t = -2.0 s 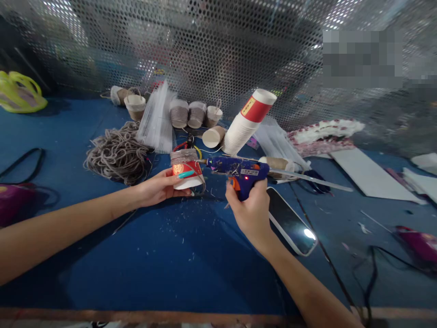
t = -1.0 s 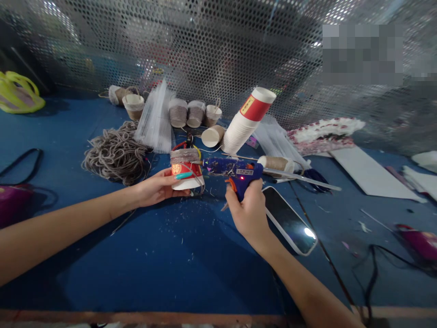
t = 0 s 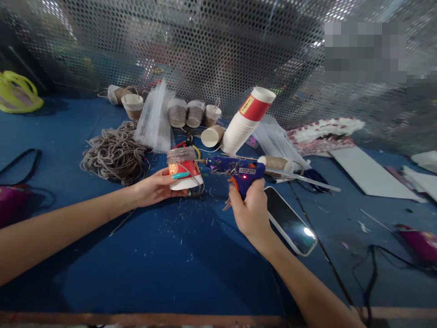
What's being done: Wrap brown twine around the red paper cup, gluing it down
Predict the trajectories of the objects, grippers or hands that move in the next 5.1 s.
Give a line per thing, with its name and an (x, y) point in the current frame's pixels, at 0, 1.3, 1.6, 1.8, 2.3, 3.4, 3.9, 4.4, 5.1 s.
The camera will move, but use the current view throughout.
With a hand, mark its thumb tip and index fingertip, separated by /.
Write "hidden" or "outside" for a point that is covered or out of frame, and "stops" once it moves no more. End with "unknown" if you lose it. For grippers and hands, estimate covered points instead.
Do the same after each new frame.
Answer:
red paper cup partly wrapped in twine: (184, 169) (184, 169) (184, 172) (182, 175) (180, 186) (181, 187) (181, 187) (179, 183) (179, 177)
blue hot glue gun: (241, 170) (240, 168) (232, 172) (229, 176) stops
left hand: (177, 177)/(187, 171) (176, 178)/(186, 174) (172, 170)/(183, 180) (171, 166)/(183, 178) (180, 168)/(188, 182) (182, 175)/(184, 188) (181, 174)/(186, 183) (178, 167)/(185, 184) (177, 162)/(184, 179)
right hand: (230, 185)/(240, 183) (229, 180)/(244, 180) (220, 178)/(238, 178) (220, 182)/(237, 181) (203, 215)/(210, 207) (204, 224)/(208, 219) (203, 221)/(198, 209) (204, 214)/(200, 183) (203, 214)/(195, 192)

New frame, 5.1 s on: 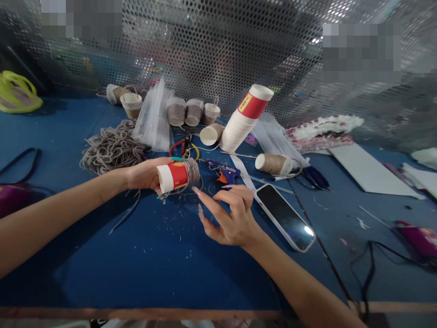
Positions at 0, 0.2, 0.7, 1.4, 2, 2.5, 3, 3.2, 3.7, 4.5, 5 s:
red paper cup partly wrapped in twine: (178, 175) (177, 174) (177, 174) (178, 171) (179, 170) (181, 172) (190, 182) (193, 183) (200, 185) (186, 171) (170, 154)
left hand: (176, 160)/(183, 177) (175, 158)/(183, 175) (174, 159)/(184, 174) (178, 156)/(184, 179) (176, 160)/(187, 184) (177, 162)/(188, 184) (179, 169)/(194, 187) (180, 176)/(194, 180) (194, 201)/(197, 172) (188, 183)/(180, 162) (172, 161)/(164, 149)
right hand: (202, 212)/(193, 189) (199, 209)/(192, 181) (200, 207)/(192, 191) (200, 214)/(195, 196) (201, 215)/(196, 197) (203, 210)/(196, 184) (198, 211)/(237, 162) (188, 226)/(228, 162) (204, 201)/(213, 167) (198, 204)/(204, 168) (220, 181)/(232, 176)

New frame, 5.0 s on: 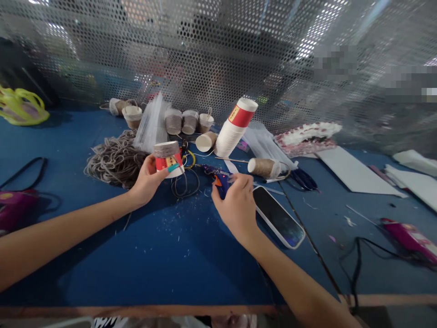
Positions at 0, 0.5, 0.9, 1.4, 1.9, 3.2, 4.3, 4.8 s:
red paper cup partly wrapped in twine: (168, 160) (183, 186) (178, 174) (177, 173) (178, 174) (177, 172) (179, 172) (177, 183)
blue hot glue gun: (221, 179) (222, 176) (233, 163) (224, 171) (222, 173) (226, 171) (229, 173) (223, 173)
left hand: (170, 166)/(162, 156) (180, 202)/(190, 185) (178, 184)/(183, 174) (175, 181)/(180, 173) (176, 182)/(181, 173) (173, 180)/(182, 172) (172, 178)/(182, 174) (174, 169)/(182, 178)
right hand: (214, 184)/(226, 179) (213, 182)/(222, 191) (223, 167)/(229, 175) (209, 184)/(219, 186) (212, 188)/(219, 189) (218, 187)/(225, 188) (217, 172)/(225, 178) (204, 193)/(214, 187)

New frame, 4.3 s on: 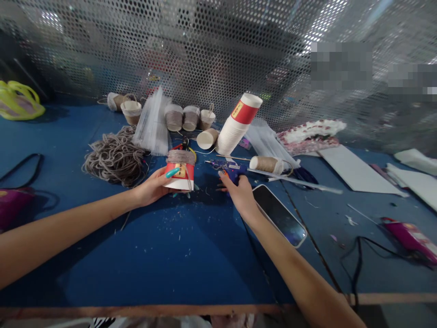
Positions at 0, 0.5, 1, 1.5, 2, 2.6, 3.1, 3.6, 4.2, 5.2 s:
red paper cup partly wrapped in twine: (180, 170) (178, 181) (177, 181) (176, 181) (175, 180) (174, 178) (173, 176) (175, 181) (186, 188) (188, 175)
left hand: (173, 176)/(183, 171) (175, 167)/(183, 176) (174, 167)/(185, 176) (174, 164)/(182, 183) (173, 165)/(182, 184) (170, 161)/(181, 180) (169, 159)/(179, 182) (171, 164)/(180, 182) (179, 196)/(191, 186) (184, 190)/(191, 177)
right hand: (218, 171)/(227, 177) (206, 192)/(216, 186) (198, 209)/(206, 210) (197, 214)/(200, 209) (199, 212)/(203, 213) (198, 212)/(203, 214) (203, 215)/(205, 217) (201, 214)/(208, 218) (191, 209)/(211, 177) (194, 203)/(207, 181)

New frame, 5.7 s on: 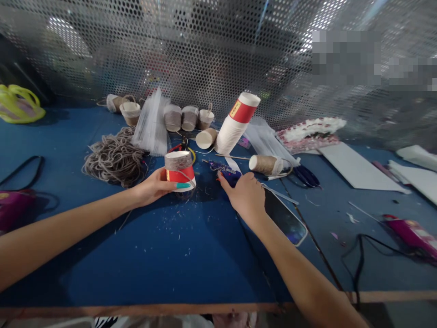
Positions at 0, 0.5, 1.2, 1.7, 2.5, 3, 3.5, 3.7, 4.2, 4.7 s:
left hand: (180, 185)/(186, 172) (181, 187)/(187, 172) (180, 180)/(186, 171) (181, 182)/(188, 172) (179, 180)/(185, 170) (178, 179)/(185, 170) (177, 180)/(184, 171) (177, 179)/(184, 171) (176, 181)/(184, 172) (173, 172)/(184, 177)
right hand: (220, 173)/(240, 177) (218, 176)/(231, 183) (215, 178)/(235, 177) (213, 183)/(232, 183) (217, 183)/(234, 183) (219, 183)/(237, 183) (221, 182)/(238, 182) (221, 182)/(238, 182) (221, 182)/(236, 180) (216, 173)/(235, 175)

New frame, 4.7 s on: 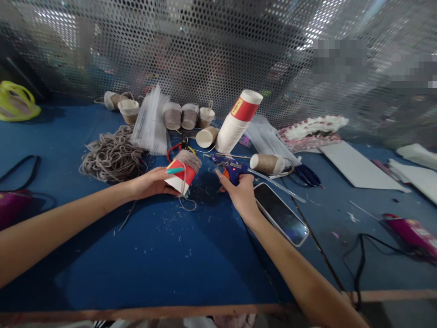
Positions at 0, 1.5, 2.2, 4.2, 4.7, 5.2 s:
red paper cup partly wrapped in twine: (183, 172) (182, 189) (182, 191) hidden hidden hidden
blue hot glue gun: (231, 169) (220, 171) stops
left hand: (173, 172)/(184, 176) (180, 175)/(188, 186) (180, 179)/(182, 192) unknown
right hand: (216, 172)/(236, 174) (202, 212)/(205, 205) (207, 216)/(209, 213) (206, 217)/(206, 216) (205, 219)/(208, 221) (202, 223)/(206, 224)

